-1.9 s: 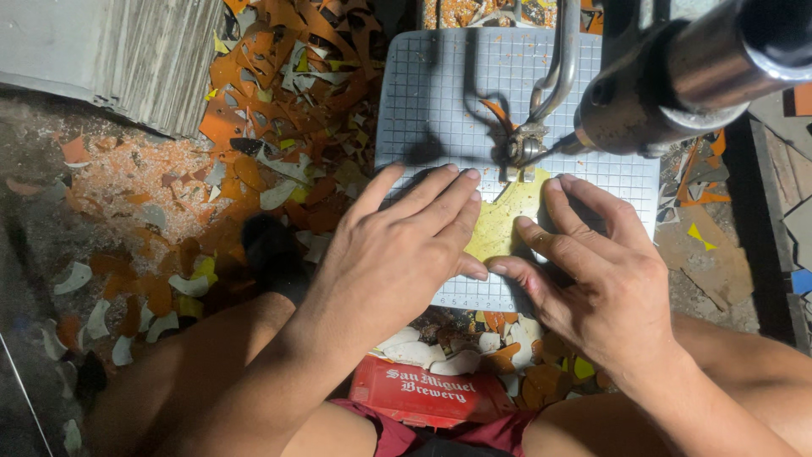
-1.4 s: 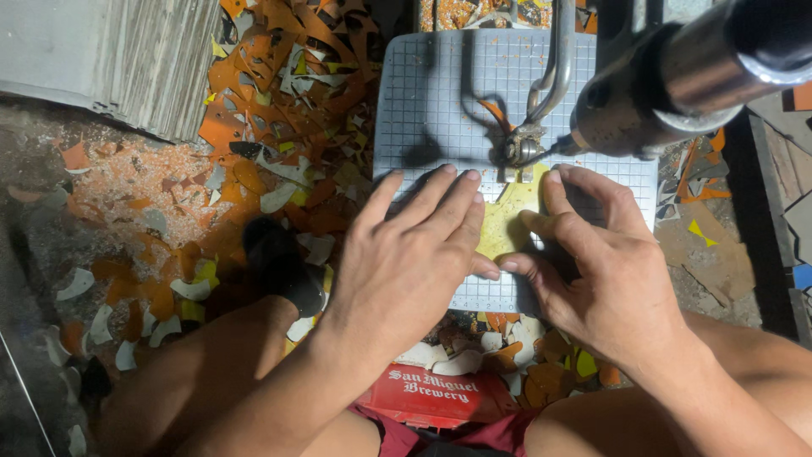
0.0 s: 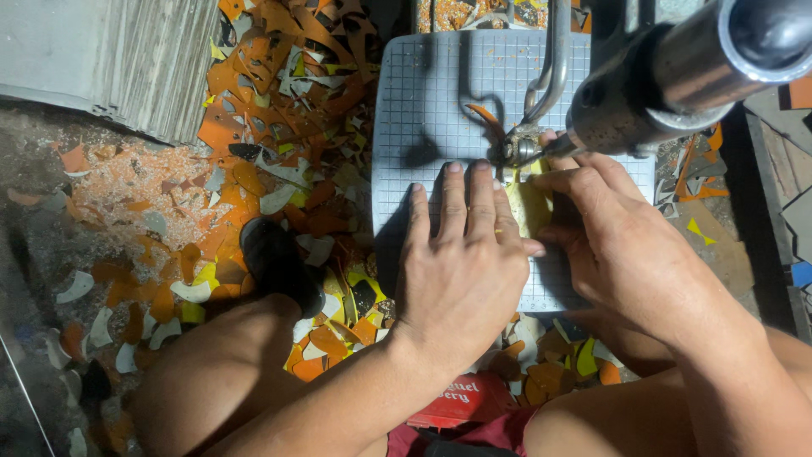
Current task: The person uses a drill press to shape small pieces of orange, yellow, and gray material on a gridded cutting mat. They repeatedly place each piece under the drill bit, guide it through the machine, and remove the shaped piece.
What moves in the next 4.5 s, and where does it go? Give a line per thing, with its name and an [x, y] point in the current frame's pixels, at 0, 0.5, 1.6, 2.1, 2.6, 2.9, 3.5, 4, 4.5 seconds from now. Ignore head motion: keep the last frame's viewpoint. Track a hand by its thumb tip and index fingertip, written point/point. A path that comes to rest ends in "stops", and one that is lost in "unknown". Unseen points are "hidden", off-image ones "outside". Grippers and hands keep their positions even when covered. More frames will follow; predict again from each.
yellow curved leather piece: [525, 203] [523, 197] [513, 175] [515, 170] [516, 159] [518, 151] [517, 129] [512, 115] [505, 103]
left hand: [541, 241]/[492, 191] [544, 233]/[493, 185] [490, 188]/[482, 164] [489, 191]/[493, 144] [489, 181]/[488, 131] [490, 176]/[488, 121] [497, 166]/[483, 114] [498, 158]/[479, 118] [496, 154]/[490, 130]
right hand: [576, 237]/[552, 174] [563, 224]/[553, 185] [521, 213]/[552, 164] [526, 209]/[550, 171] [545, 192]/[548, 166] [544, 187]/[548, 164] [538, 159]/[547, 153] [546, 155]/[553, 142] [554, 165]/[551, 150]

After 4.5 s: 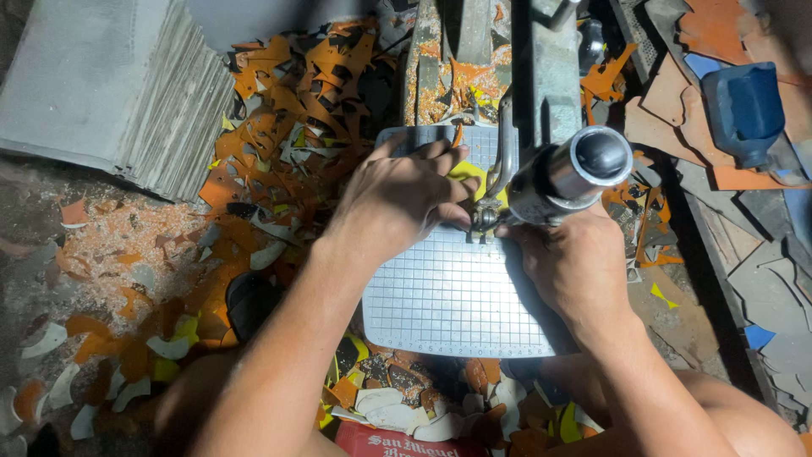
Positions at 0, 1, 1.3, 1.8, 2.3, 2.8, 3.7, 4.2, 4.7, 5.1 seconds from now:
yellow curved leather piece: [477, 180] [536, 289] [297, 351] [165, 319] stops
pale gray and orange curved piece: hidden hidden hidden hidden hidden [492, 308] [481, 278] [480, 276] stops
left hand: [468, 223]/[463, 204] [208, 153]/[142, 92] [151, 251]/[142, 224] [132, 299]/[122, 298] [252, 276]/[243, 273] [473, 369]/[461, 320] [469, 324]/[459, 288] [470, 317]/[457, 282] [467, 310]/[456, 275] [478, 307]/[462, 277]
right hand: [515, 233]/[512, 222] [560, 396]/[545, 355] [342, 396]/[312, 374] [433, 389]/[433, 374] outside/[450, 430] [524, 316]/[527, 284] [505, 299]/[502, 272] [500, 293]/[501, 266] [505, 286]/[503, 261] [511, 278]/[506, 256]

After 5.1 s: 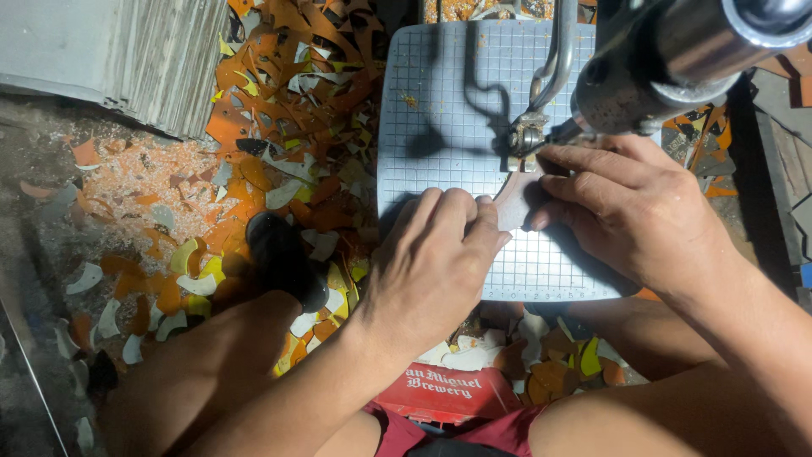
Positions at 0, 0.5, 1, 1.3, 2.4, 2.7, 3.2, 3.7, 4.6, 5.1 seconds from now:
pale gray and orange curved piece: [514, 201] [520, 194] [527, 189] [533, 179] [533, 163] [532, 154] [530, 134] [517, 113] [501, 71] [366, 78]
left hand: [506, 245]/[488, 209] [511, 238]/[495, 212] [524, 229]/[502, 204] [527, 219]/[507, 193] [506, 262]/[493, 150] [511, 254]/[497, 134] [519, 241]/[500, 120] [522, 228]/[490, 119] [530, 210]/[496, 99] [344, 109]/[332, 59]
right hand: [548, 210]/[544, 184] [561, 200]/[557, 170] [557, 178]/[557, 152] [553, 176]/[565, 136] [521, 219]/[551, 189] [523, 217]/[549, 186] [528, 202]/[566, 183] [533, 193]/[561, 132] [576, 153]/[575, 114] [672, 132]/[686, 99]

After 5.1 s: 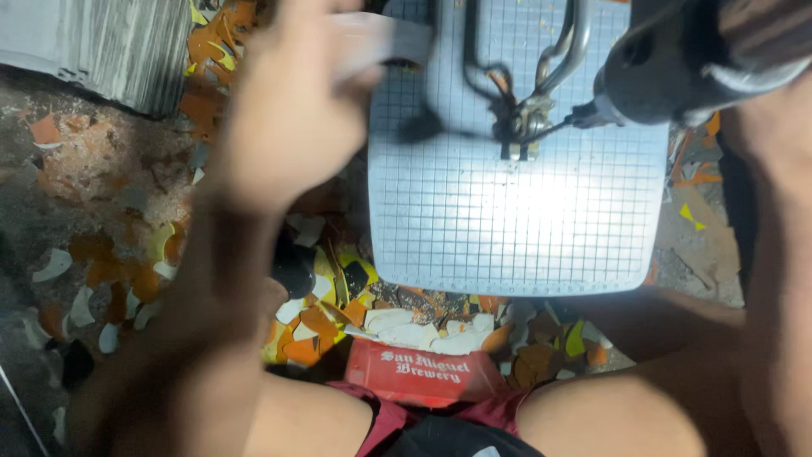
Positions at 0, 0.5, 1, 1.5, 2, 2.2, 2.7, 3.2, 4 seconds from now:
brownish-gray curved leather piece: hidden hidden hidden hidden [478, 265] [538, 213] [541, 200] stops
left hand: [352, 77]/[342, 19] [135, 256]/[74, 233] [231, 223]/[191, 162] [328, 240]/[298, 165] [445, 262]/[442, 232] [487, 267]/[490, 234] [521, 268]/[514, 209] [493, 245]/[506, 202] [494, 244]/[501, 209]
right hand: [688, 116]/[705, 81] [470, 323]/[473, 310] [466, 315]/[462, 300] [453, 327]/[451, 316] [536, 322]/[510, 280] [590, 294]/[570, 240] [540, 254]/[566, 196] [525, 248]/[556, 193] [521, 251]/[552, 198]

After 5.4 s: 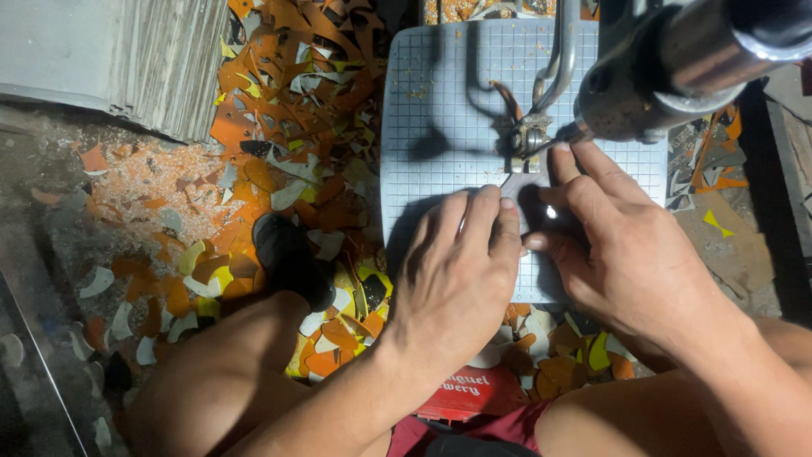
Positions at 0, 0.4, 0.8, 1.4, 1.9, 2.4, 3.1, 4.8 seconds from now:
brownish-gray curved leather piece: [523, 197] [529, 193] [538, 184] [530, 185] [524, 177] [521, 162] [513, 128] [539, 63]
thin orange trimmed strip: [507, 99] [507, 99] [507, 99] [507, 99] [507, 99] [507, 99] [507, 99] [455, 57]
left hand: [500, 247]/[504, 202] [523, 244]/[512, 199] [541, 234]/[520, 184] [510, 258]/[482, 171] [521, 262]/[495, 129] [521, 246]/[492, 119] [528, 229]/[483, 102] [468, 156]/[485, 114]
right hand: [544, 239]/[553, 187] [555, 235]/[557, 167] [564, 230]/[561, 172] [524, 239]/[555, 206] [523, 214]/[549, 193] [537, 203]/[552, 178] [554, 176]/[562, 163] [596, 153]/[624, 148]

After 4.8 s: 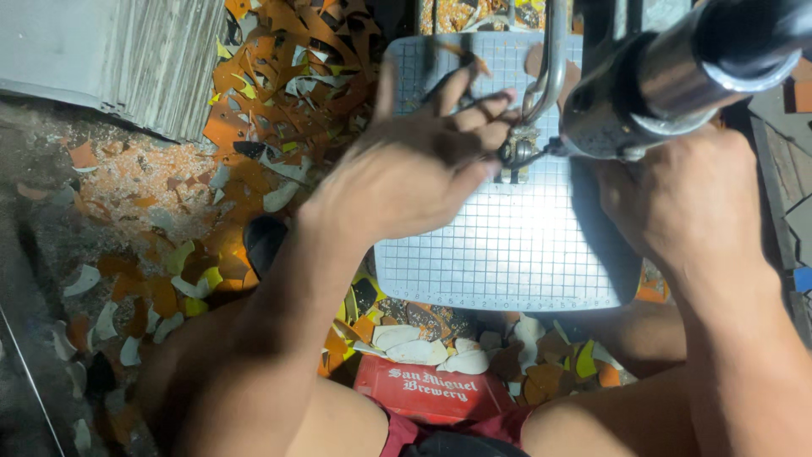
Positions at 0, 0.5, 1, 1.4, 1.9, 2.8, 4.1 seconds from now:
brownish-gray curved leather piece: [548, 66] [468, 264] hidden hidden hidden hidden hidden
blue-gray curved leather piece: hidden hidden hidden [466, 305] [547, 318] [505, 228] [487, 214]
left hand: [474, 157]/[492, 115] [288, 122]/[289, 80] [153, 280]/[135, 250] [225, 277]/[206, 260] [464, 315]/[464, 279] [443, 221]/[474, 210] [439, 197]/[460, 190]
right hand: [601, 159]/[629, 155] [515, 356]/[477, 301] [408, 312]/[409, 299] [461, 316]/[473, 298] [560, 340]/[542, 273] [503, 282]/[528, 235] [498, 260]/[524, 223]

